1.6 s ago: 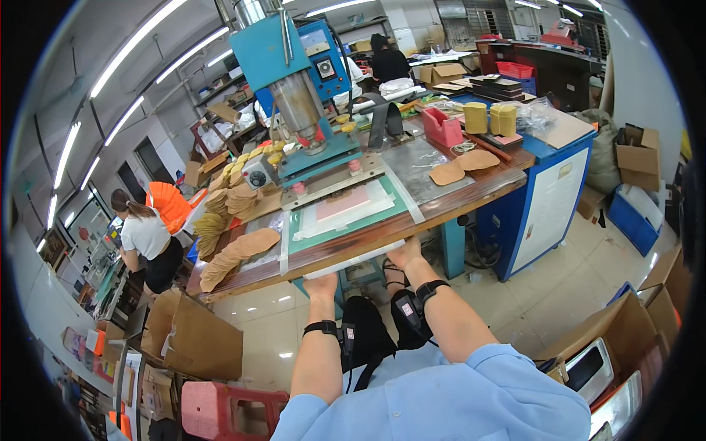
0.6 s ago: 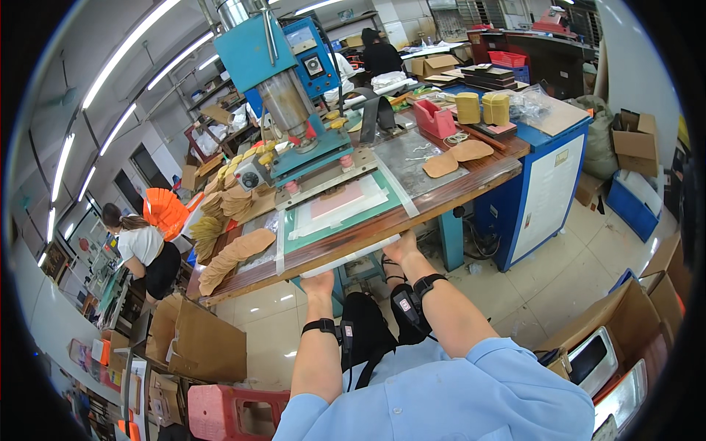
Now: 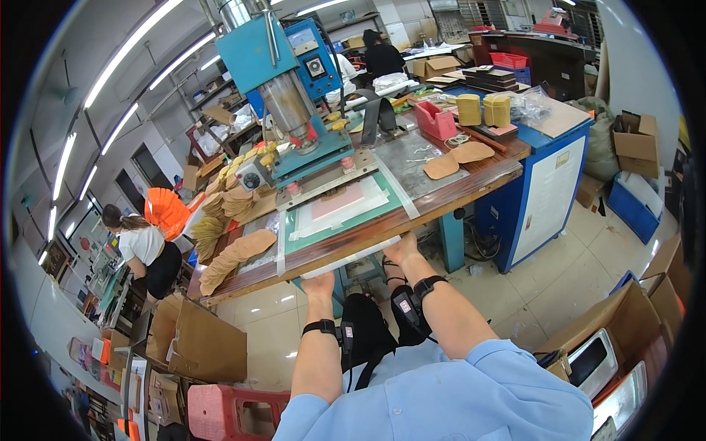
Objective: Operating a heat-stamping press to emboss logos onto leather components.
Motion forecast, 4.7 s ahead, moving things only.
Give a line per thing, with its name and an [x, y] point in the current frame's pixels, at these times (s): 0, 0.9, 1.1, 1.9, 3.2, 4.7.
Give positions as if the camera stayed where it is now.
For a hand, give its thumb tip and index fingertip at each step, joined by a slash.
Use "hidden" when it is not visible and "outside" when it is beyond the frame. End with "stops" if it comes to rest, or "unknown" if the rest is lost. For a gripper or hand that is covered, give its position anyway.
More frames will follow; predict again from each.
tan leather piece: [332, 195] [332, 195] [334, 194] [256, 241] stops
tan leather piece: [441, 166] [441, 166] [441, 166] [436, 165] [334, 198] [334, 194]
left hand: [301, 267]/[306, 250] [333, 264]/[345, 272] [315, 225]/[325, 230] [246, 232]/[243, 229] [341, 220]/[332, 207] [335, 213]/[326, 206]
right hand: [401, 223]/[388, 215] [344, 232]/[346, 238] [334, 215]/[335, 209] [423, 177]/[429, 175] [356, 216]/[345, 209] [360, 197]/[348, 195]

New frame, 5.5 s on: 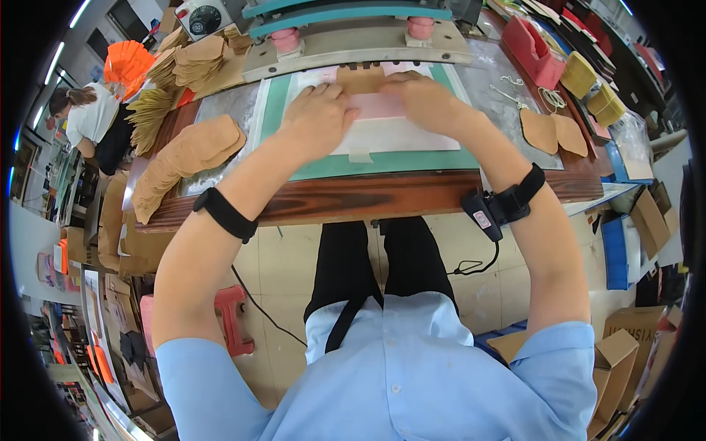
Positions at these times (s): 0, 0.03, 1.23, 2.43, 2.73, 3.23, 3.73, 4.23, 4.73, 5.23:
white press lever bar: hidden hidden [363, 199] [359, 182] [356, 180] stops
left hand: [354, 116]/[345, 99] [354, 116]/[344, 100] [328, 220]/[343, 226] [283, 172]/[297, 152] stops
right hand: [404, 101]/[385, 92] [404, 101]/[385, 92] [426, 202]/[413, 200] [452, 156]/[433, 139] [448, 156]/[428, 138] stops

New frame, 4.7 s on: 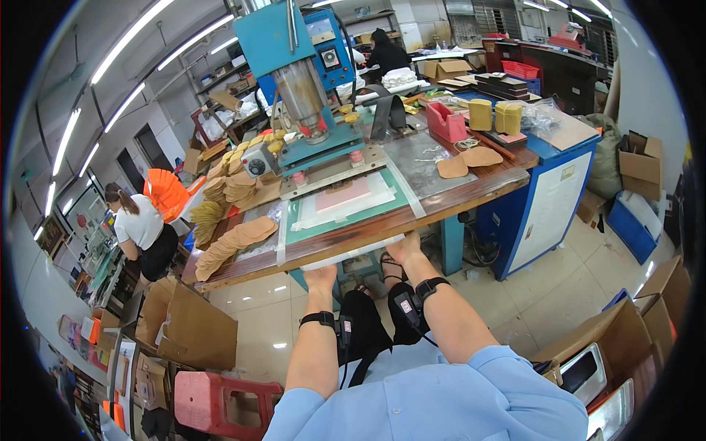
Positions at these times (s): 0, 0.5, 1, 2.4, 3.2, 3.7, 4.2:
tan leather piece: [339, 189] [339, 189] [339, 189] [339, 189] [313, 205] [255, 232] [260, 223]
tan leather piece: [452, 166] [452, 166] [452, 166] [452, 166] [452, 166] [448, 168] [431, 174]
left hand: [304, 253]/[311, 240] [303, 254]/[311, 240] [303, 253]/[310, 239] [340, 261]/[354, 268] [306, 209]/[313, 211] [242, 216]/[237, 211] [297, 223]/[297, 214]
right hand: [407, 220]/[393, 212] [408, 219]/[394, 212] [405, 220]/[394, 212] [375, 239]/[372, 246] [333, 220]/[320, 209] [448, 177]/[452, 175] [426, 165]/[430, 167]

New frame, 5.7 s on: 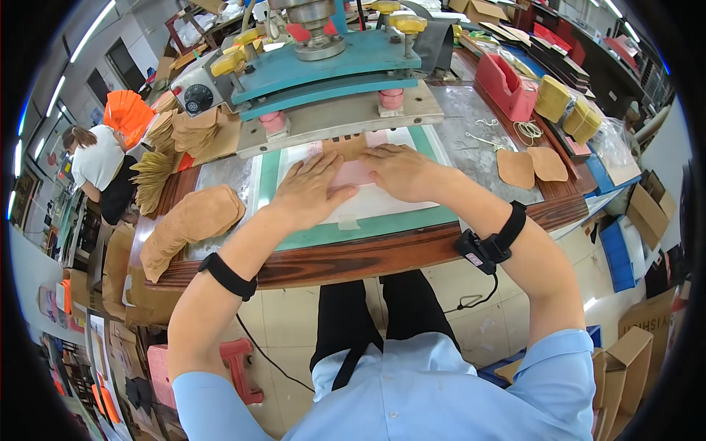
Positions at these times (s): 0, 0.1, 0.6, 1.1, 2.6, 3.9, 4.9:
left hand: [353, 191]/[335, 157] [352, 191]/[334, 158] [348, 189]/[332, 160] [338, 182]/[333, 161] [294, 243]/[309, 234] [279, 233]/[291, 216] [280, 232]/[290, 212]
right hand: [377, 177]/[365, 157] [376, 178]/[365, 158] [384, 169]/[364, 158] [382, 165]/[368, 159] [440, 211]/[422, 204] [434, 207]/[414, 195] [427, 209]/[412, 193]

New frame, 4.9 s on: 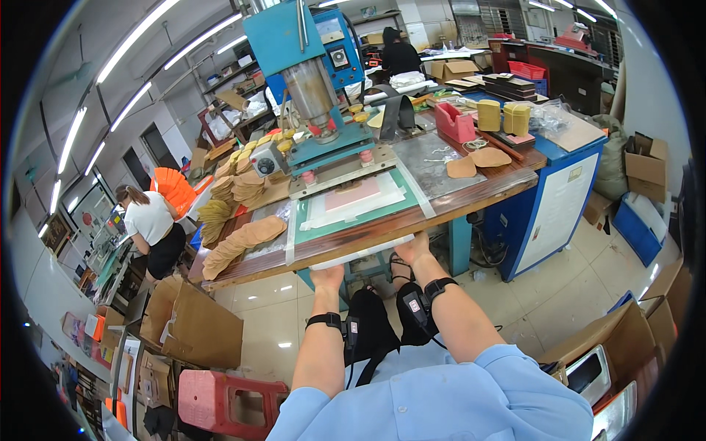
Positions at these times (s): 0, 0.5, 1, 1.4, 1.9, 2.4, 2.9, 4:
left hand: [311, 255]/[318, 241] [311, 255]/[318, 242] [310, 255]/[318, 241] [311, 254]/[318, 241] [310, 255]/[318, 241] [310, 255]/[317, 241] [311, 256]/[316, 243] [331, 219]/[339, 220]
right hand: [414, 221]/[401, 213] [414, 222]/[401, 213] [414, 221]/[400, 214] [415, 220]/[402, 213] [415, 219]/[401, 213] [414, 221]/[400, 214] [413, 220]/[399, 214] [345, 207]/[348, 195]

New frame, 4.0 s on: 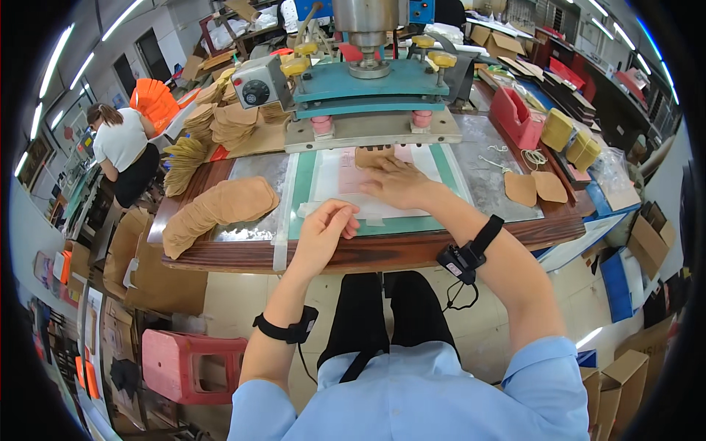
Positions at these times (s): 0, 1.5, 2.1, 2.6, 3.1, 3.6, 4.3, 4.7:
tan leather piece: [373, 157] [253, 195] stops
tan leather piece: [520, 189] [384, 186] [372, 169] [374, 158] stops
left hand: [347, 211]/[357, 212] [351, 232]/[354, 219] [375, 211]/[362, 178] [376, 192]/[361, 163] [380, 193]/[364, 163] [376, 191]/[362, 167] [371, 188]/[360, 170] [371, 188]/[360, 170]
right hand: [366, 188]/[370, 167] [402, 194]/[402, 181] [394, 211]/[389, 192] [388, 188]/[386, 171] [401, 185]/[393, 173] [408, 177]/[394, 167] stops

